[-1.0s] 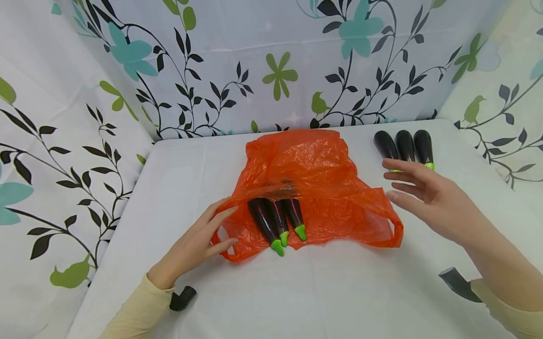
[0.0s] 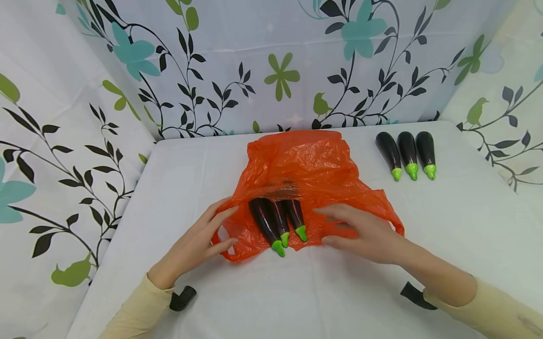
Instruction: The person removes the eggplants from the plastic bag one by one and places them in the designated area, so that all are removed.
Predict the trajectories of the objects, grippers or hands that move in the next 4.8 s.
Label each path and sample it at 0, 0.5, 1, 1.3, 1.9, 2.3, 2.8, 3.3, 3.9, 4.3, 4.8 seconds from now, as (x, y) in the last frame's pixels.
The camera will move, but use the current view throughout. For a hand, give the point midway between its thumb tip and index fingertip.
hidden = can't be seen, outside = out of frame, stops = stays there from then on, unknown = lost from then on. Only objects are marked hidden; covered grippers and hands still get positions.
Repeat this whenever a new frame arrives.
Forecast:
dark purple eggplant with green stem: (294, 211) (294, 211) (294, 211) (294, 211) (294, 211) (294, 211) (293, 212) (299, 212) (305, 211) (309, 216) (315, 225)
right hand: (314, 226) (305, 217) (297, 215) (294, 213) (288, 211) (285, 213) (285, 215) (287, 215) (293, 212) (301, 217) (317, 234)

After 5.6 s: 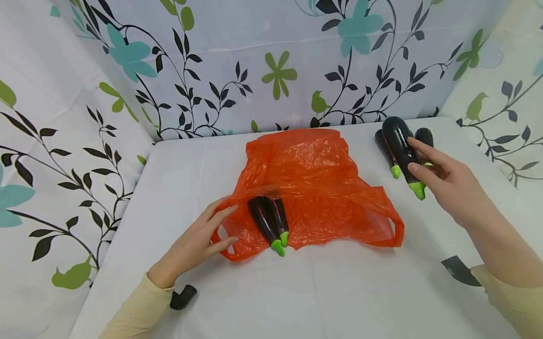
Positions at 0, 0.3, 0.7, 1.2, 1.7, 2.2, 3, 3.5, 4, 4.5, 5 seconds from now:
dark purple eggplant with green stem: (404, 154) (415, 158) (411, 180) (414, 194) (415, 198) stops
right hand: (406, 154) (414, 154) (409, 175) (411, 189) (412, 193) (412, 194) (417, 184) (417, 168) (401, 174) (355, 202) (320, 225)

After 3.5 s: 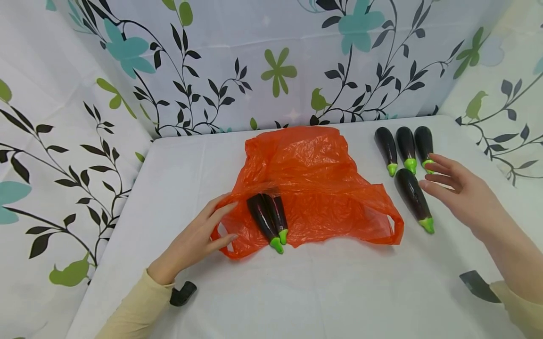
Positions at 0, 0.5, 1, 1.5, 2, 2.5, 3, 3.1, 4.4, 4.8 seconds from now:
right hand: (417, 167) (401, 172) (355, 200) (320, 223) (300, 217) (286, 213) (278, 207) (278, 208) (266, 211) (273, 209)

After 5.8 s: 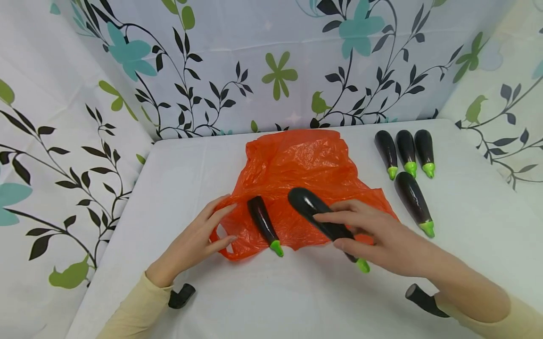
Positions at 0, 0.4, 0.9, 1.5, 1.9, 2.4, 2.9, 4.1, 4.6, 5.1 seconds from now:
dark purple eggplant with green stem: (325, 223) (403, 161) (434, 168) (438, 195) (436, 200) stops
right hand: (322, 231) (398, 167) (428, 164) (430, 190) (427, 195) (425, 196) (427, 195) (426, 170) (389, 191) (349, 211)

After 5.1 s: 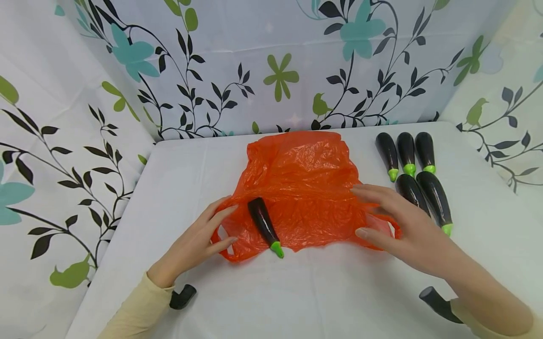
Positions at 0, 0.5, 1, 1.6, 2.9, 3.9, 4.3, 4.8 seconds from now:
dark purple eggplant with green stem: (265, 225) (265, 225) (265, 225) (265, 225) (265, 225) (265, 224) (267, 223) (276, 224)
right hand: (350, 212) (321, 222) (302, 221) (281, 224) (264, 219) (256, 223) (258, 227) (265, 228)

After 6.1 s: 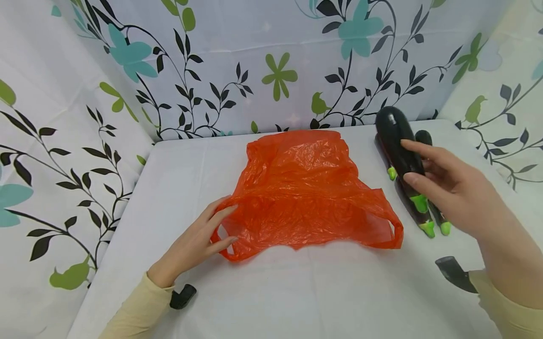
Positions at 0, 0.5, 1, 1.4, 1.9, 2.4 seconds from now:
dark purple eggplant with green stem: (403, 155) (456, 164) (462, 190) (459, 195) (457, 196) (454, 197)
right hand: (398, 163) (446, 159) (453, 181) (451, 186) stops

